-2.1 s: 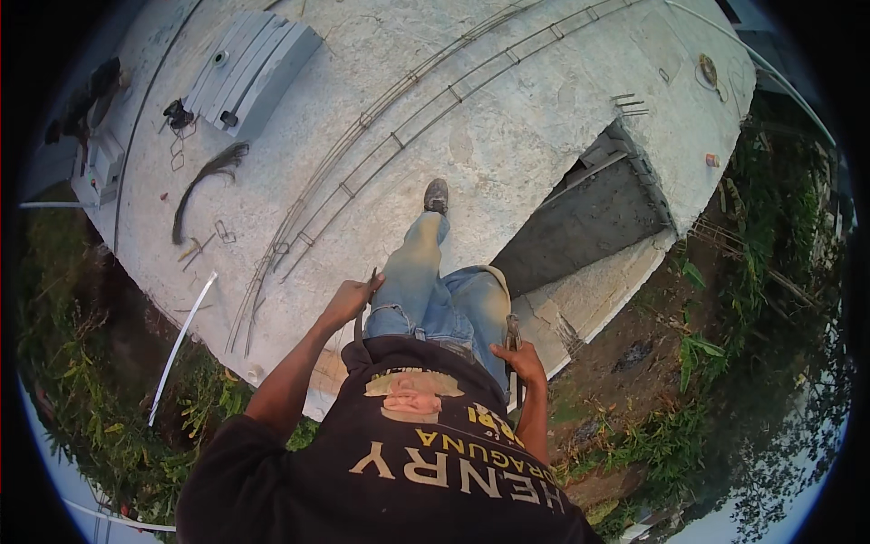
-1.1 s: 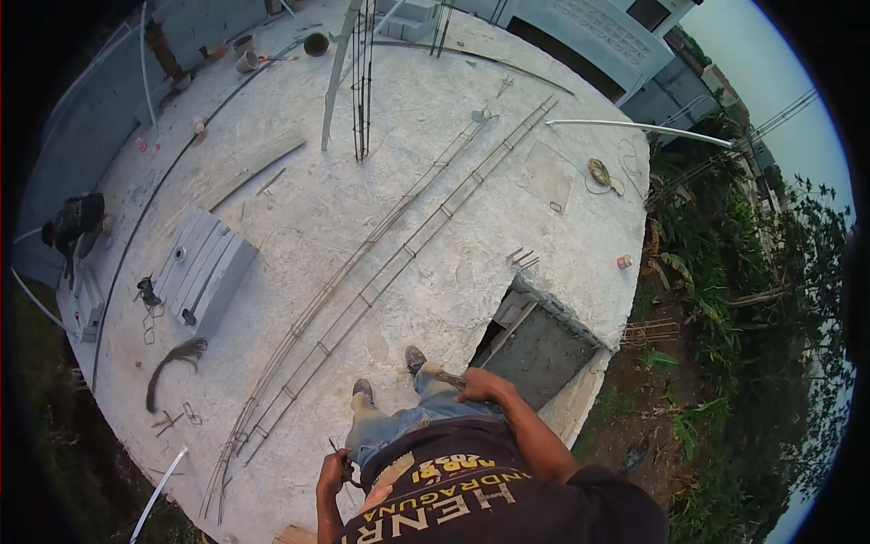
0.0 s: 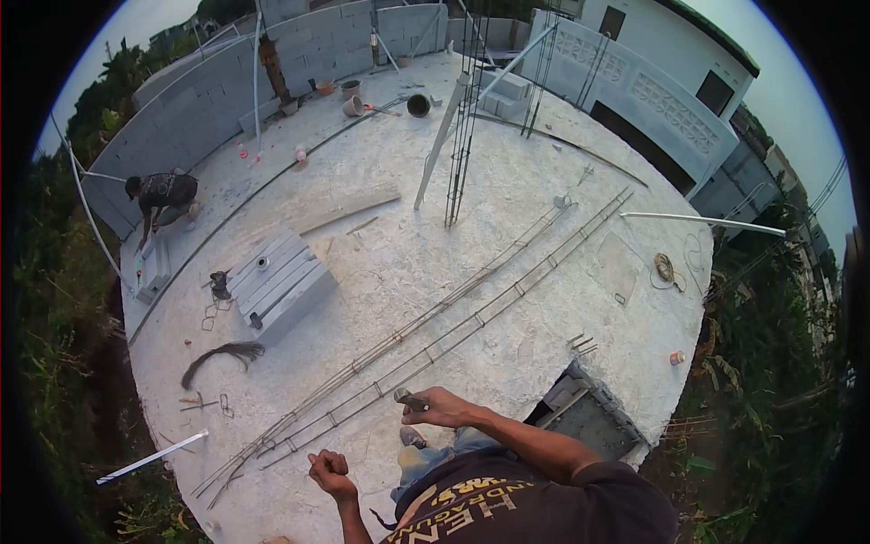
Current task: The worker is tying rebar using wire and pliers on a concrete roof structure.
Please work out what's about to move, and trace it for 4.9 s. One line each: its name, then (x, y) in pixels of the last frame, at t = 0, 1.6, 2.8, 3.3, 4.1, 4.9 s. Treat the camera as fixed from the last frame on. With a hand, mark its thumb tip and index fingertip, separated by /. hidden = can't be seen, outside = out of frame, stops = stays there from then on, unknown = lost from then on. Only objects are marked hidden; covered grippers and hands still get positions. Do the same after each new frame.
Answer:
black-handled pincer pliers: (412, 400) (380, 417) (458, 326) (419, 417) (432, 409) (497, 407)
thin piece of tie wire: hidden hidden hidden hidden (374, 427) (402, 363)
left hand: (309, 455)/(334, 473) (262, 459)/(264, 444) (422, 494)/(418, 497) (365, 457)/(368, 447) (313, 417)/(314, 407) (305, 279)/(309, 278)
right hand: (412, 422)/(418, 417) (381, 430)/(376, 428) (459, 340)/(461, 335) (420, 423)/(424, 415) (435, 419)/(433, 414) (489, 415)/(487, 416)

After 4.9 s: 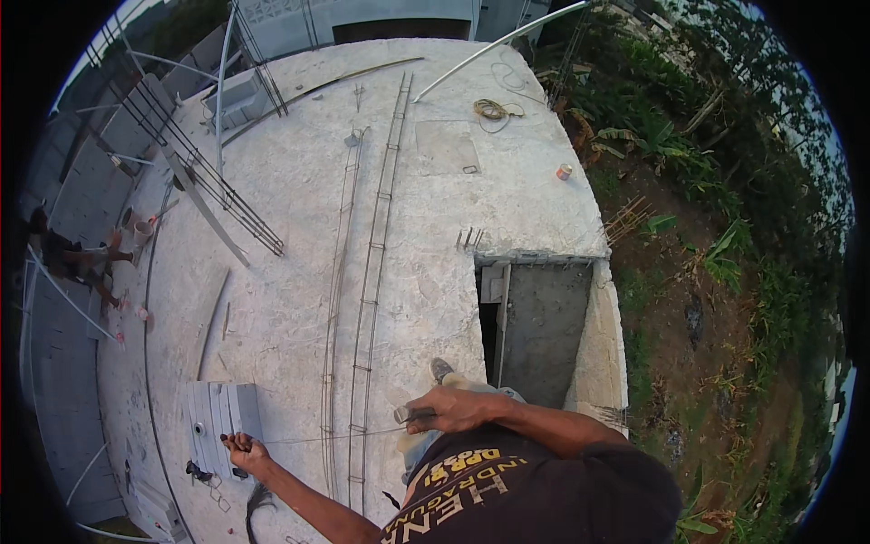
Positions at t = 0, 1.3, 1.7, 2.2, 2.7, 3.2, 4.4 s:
black-handled pincer pliers: (415, 413) (495, 316) (522, 317) (452, 331) (390, 327) (385, 318) (398, 361)
long straight rebar cage: (370, 302) (370, 302) (370, 302) (370, 302) (358, 357) (364, 373) (365, 385)
left hand: (220, 438)/(222, 435) (451, 429)/(458, 443) (489, 462)/(500, 476) (401, 491)/(408, 494) (361, 449)/(365, 452) (372, 443)/(375, 446) (371, 432)/(370, 434)
right hand: (412, 430)/(417, 424) (497, 332)/(506, 319) (519, 337)/(527, 331) (434, 337)/(444, 338) (375, 323)/(383, 323) (371, 313)/(374, 313) (405, 360)/(405, 356)

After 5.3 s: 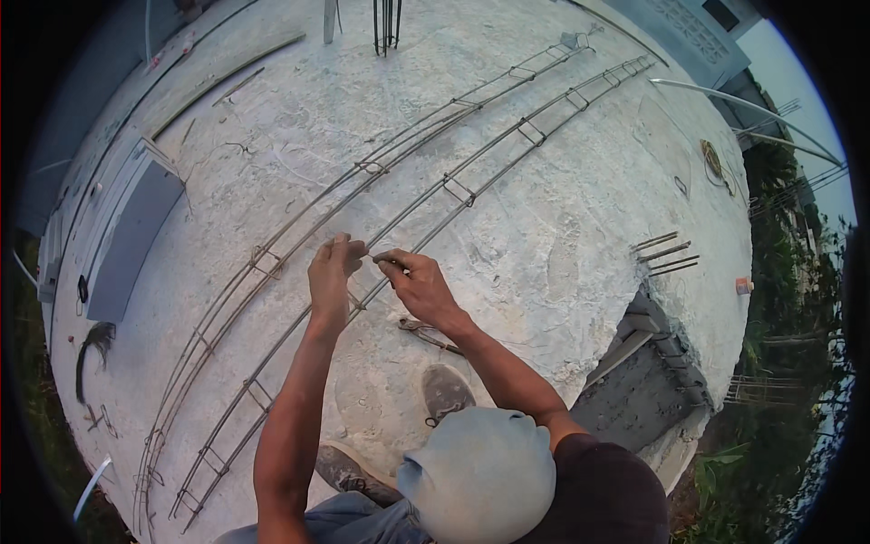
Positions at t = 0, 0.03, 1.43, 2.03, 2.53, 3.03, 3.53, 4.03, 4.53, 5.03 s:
thin piece of tie wire: (370, 256) (379, 262) (364, 303) (362, 303) (363, 305) (367, 301) (364, 301) (362, 306) (366, 306) (371, 310)
left hand: (337, 229)/(350, 234) (346, 245)/(359, 246) (354, 296)/(355, 307) (343, 299)/(348, 303) (358, 309)/(354, 304) (362, 294)/(343, 298) (362, 299)/(355, 310) (357, 297)/(354, 305) (364, 296)/(364, 308) (365, 296)/(365, 305)
right hand: (381, 264)/(375, 259) (392, 267)/(386, 262) (375, 304)/(372, 299) (372, 304)/(372, 301) (370, 307)/(368, 304) (372, 307)/(369, 303) (373, 307)/(369, 304) (360, 320)/(368, 304) (370, 314)/(374, 304) (375, 325)/(377, 323)

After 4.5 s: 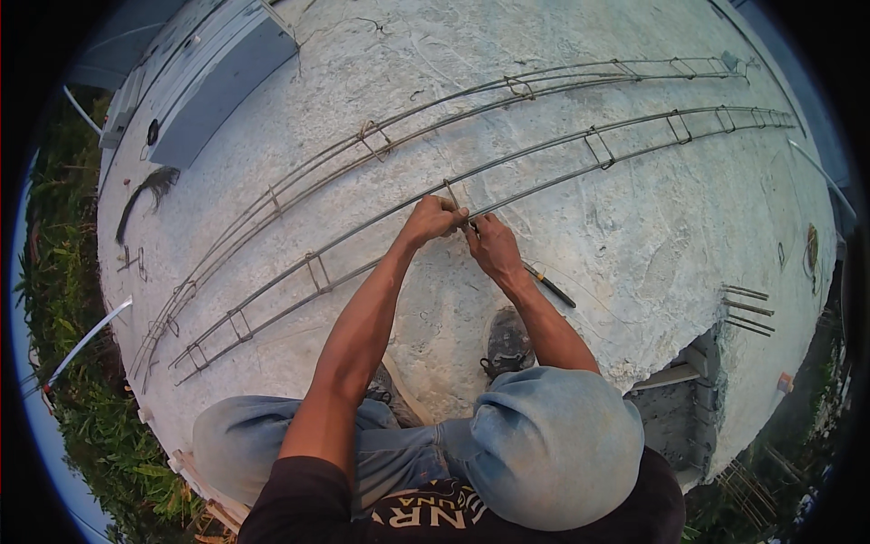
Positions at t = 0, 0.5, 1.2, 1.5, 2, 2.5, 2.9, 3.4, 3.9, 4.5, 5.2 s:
black-handled pincer pliers: (541, 279) (541, 279) (524, 275) (535, 274) (501, 261) (496, 244) (493, 239) (489, 246) (501, 259) (528, 272) (502, 255)
thin piece of tie wire: (465, 222) (467, 228) (474, 229) (492, 250) (499, 262) (496, 254) (501, 256) (502, 254) hidden hidden hidden
left hand: (467, 211)/(461, 223) (468, 211)/(463, 221) (476, 220)/(459, 223) (481, 244)/(489, 248) (487, 243)/(490, 246) (490, 244)/(494, 247) (491, 243)/(496, 247) (494, 243)/(498, 248) (506, 214)/(517, 225) (511, 215)/(535, 243) (503, 216)/(527, 242)
right hand: (466, 231)/(474, 223) (468, 245)/(470, 243) (525, 297)/(544, 279) (543, 286)/(552, 279) (511, 267)/(515, 264) (515, 256)/(512, 234) (521, 255)/(518, 227) (525, 258)/(515, 231) (521, 269)/(528, 253) (564, 309)/(571, 298) (516, 297)/(538, 265)

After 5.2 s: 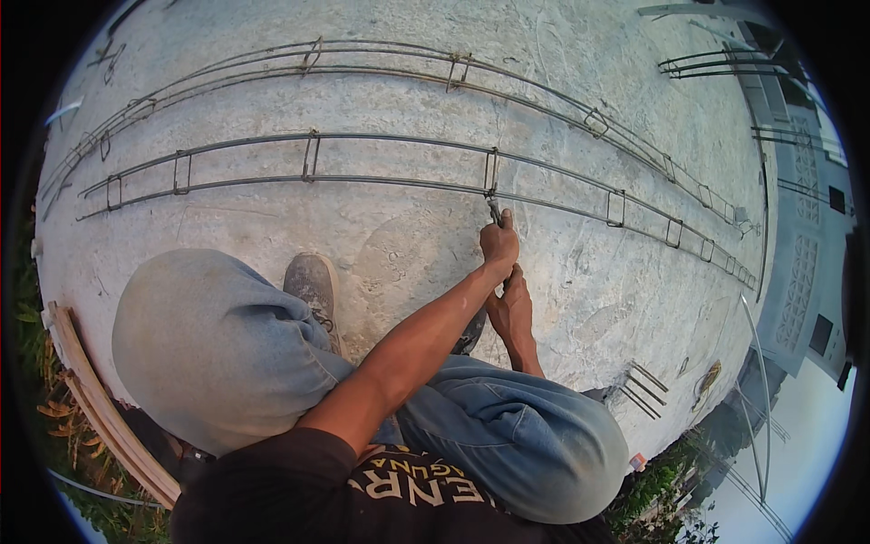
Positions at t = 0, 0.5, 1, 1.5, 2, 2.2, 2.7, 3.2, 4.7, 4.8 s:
black-handled pincer pliers: (502, 245) (491, 253) (495, 256) (494, 249) (493, 252) (491, 251) (475, 250) (480, 255) (525, 266) (525, 266)
left hand: (507, 208)/(509, 241) (503, 210)/(502, 234) (504, 215)/(498, 238) (508, 208)/(507, 234) (512, 221)/(509, 244) (512, 218)/(496, 243) (496, 215)/(490, 236) (496, 224)/(486, 236) (475, 144)/(464, 133) (473, 145)/(462, 139)
right hand: (483, 284)/(512, 266) (476, 289)/(482, 288) (479, 288)/(485, 288) (479, 280)/(483, 288) (483, 278)/(481, 287) (480, 284)/(476, 291) (480, 280)/(472, 292) (491, 282)/(476, 289) (529, 209)/(526, 217) (527, 207)/(525, 214)

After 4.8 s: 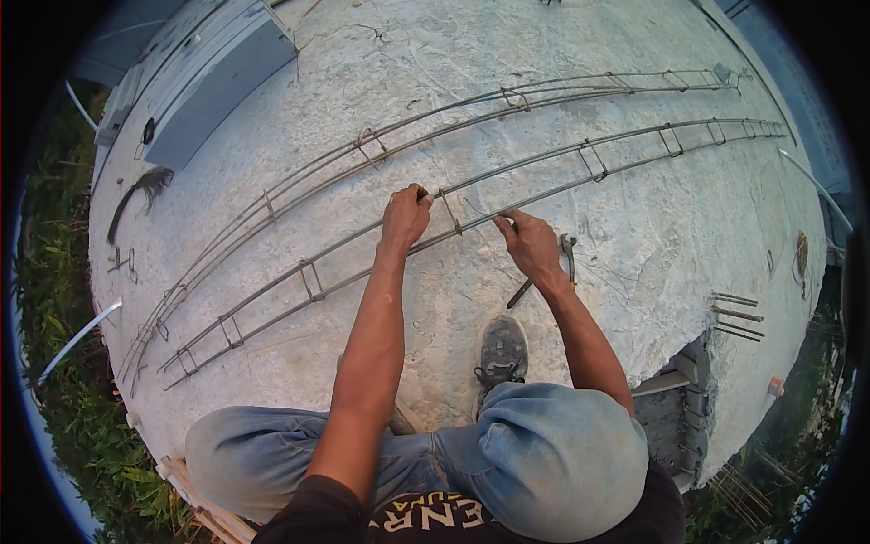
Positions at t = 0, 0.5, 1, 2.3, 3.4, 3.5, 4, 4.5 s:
black-handled pincer pliers: (555, 267) (555, 267) (555, 267) (543, 260) (534, 174) (527, 196) (603, 267) (583, 296)
long straight rebar cage: (450, 211) (450, 211) (450, 211) (456, 227) (466, 239) (469, 245) (472, 218) (452, 208)
thin piece of tie wire: (476, 208) (461, 202) (462, 206) (519, 324) (519, 324) (519, 324) (519, 324) (499, 309)
left hand: (430, 194)/(421, 194) (435, 185)/(433, 202) (439, 196)/(426, 205) (448, 227)/(437, 225) (460, 246)/(455, 243) (464, 257)/(460, 251) (469, 218)/(455, 223) (444, 194)/(431, 208)
right hand: (500, 218)/(507, 224) (481, 205)/(488, 207) (489, 208)/(500, 208) (546, 255)/(534, 249) (565, 170)/(570, 165) (558, 189)/(562, 182) (608, 286)/(617, 291) (512, 312)/(518, 305)

